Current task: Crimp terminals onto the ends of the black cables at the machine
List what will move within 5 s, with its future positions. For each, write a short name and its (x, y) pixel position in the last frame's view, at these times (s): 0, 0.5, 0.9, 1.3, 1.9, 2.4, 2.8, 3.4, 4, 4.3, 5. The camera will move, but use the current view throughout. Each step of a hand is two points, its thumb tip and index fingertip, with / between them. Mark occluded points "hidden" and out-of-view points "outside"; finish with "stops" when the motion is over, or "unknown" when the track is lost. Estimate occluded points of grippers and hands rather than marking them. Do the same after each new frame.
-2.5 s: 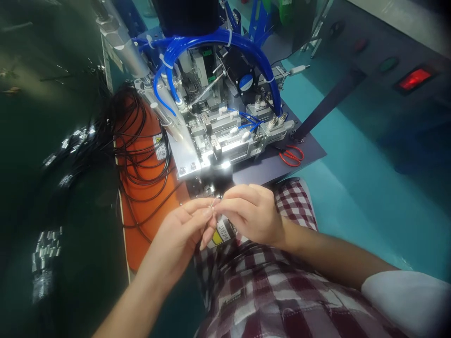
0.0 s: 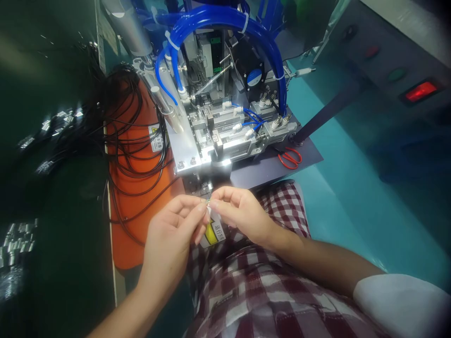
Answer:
black cable with stripped end: (206, 202) (207, 201) (207, 203) (207, 190) (208, 186) stops
left hand: (207, 203)/(205, 210) (206, 202)/(203, 214) (210, 205)/(206, 220) (201, 197)/(208, 196) (199, 196)/(207, 187) stops
right hand: (203, 204)/(213, 208) (210, 198)/(217, 206) (211, 205)/(222, 213) (211, 185)/(218, 193) (211, 182)/(218, 190) (212, 184)/(218, 191) (213, 184)/(218, 191) (213, 183)/(218, 191) (212, 184)/(217, 190) stops

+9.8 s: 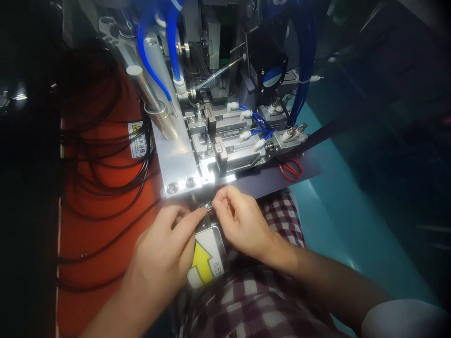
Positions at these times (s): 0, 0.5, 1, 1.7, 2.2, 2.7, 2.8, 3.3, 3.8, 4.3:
left hand: (193, 224)/(204, 211) (192, 225)/(204, 212) (192, 223)/(204, 211) (191, 223)/(204, 212) (191, 223)/(205, 212) (189, 224)/(206, 212) (189, 226)/(205, 212) (183, 225)/(203, 214) (186, 225)/(198, 212) (187, 224)/(199, 212)
right hand: (215, 202)/(217, 209) (214, 199)/(216, 209) (210, 202)/(216, 211) (215, 204)/(219, 214) (215, 208)/(214, 218) (210, 209)/(217, 214) (212, 204)/(219, 214) (212, 200)/(216, 211) (215, 192)/(218, 208) (215, 203)/(215, 210)

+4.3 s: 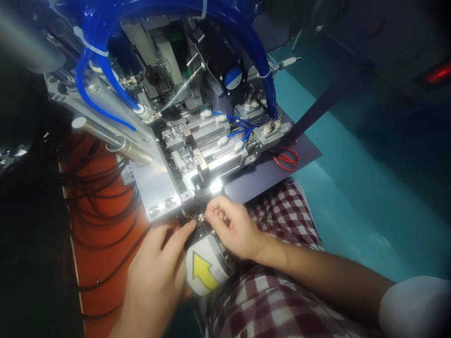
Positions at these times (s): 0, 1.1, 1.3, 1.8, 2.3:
black cable with stripped end: (198, 220) (158, 254) (159, 250) (159, 244) (156, 249)
left hand: (182, 239)/(193, 224) (126, 289)/(142, 272) (122, 276)/(144, 256) (121, 299)/(145, 252) (121, 306)/(143, 257)
right hand: (207, 213)/(209, 219) (202, 213)/(212, 220) (202, 213)/(214, 220) (217, 208)/(221, 215) (257, 228)/(264, 230)

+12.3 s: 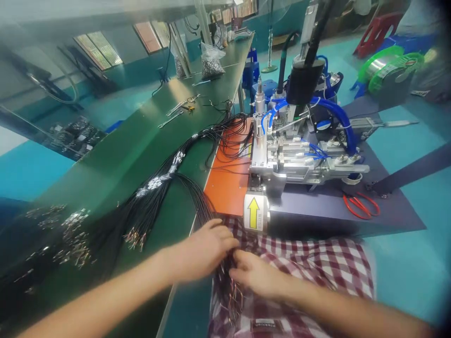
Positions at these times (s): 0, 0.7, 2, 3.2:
bundle of black cables: (206, 214) (198, 185) stops
black cable with stripped end: hidden (239, 255) (238, 202) (239, 202)
left hand: (224, 251)/(236, 252) (230, 245)/(233, 250) (239, 200)/(239, 209) (242, 204)/(236, 212)
right hand: (231, 275)/(237, 270) (249, 267)/(243, 259) (250, 225)/(249, 227) (241, 197)/(239, 192)

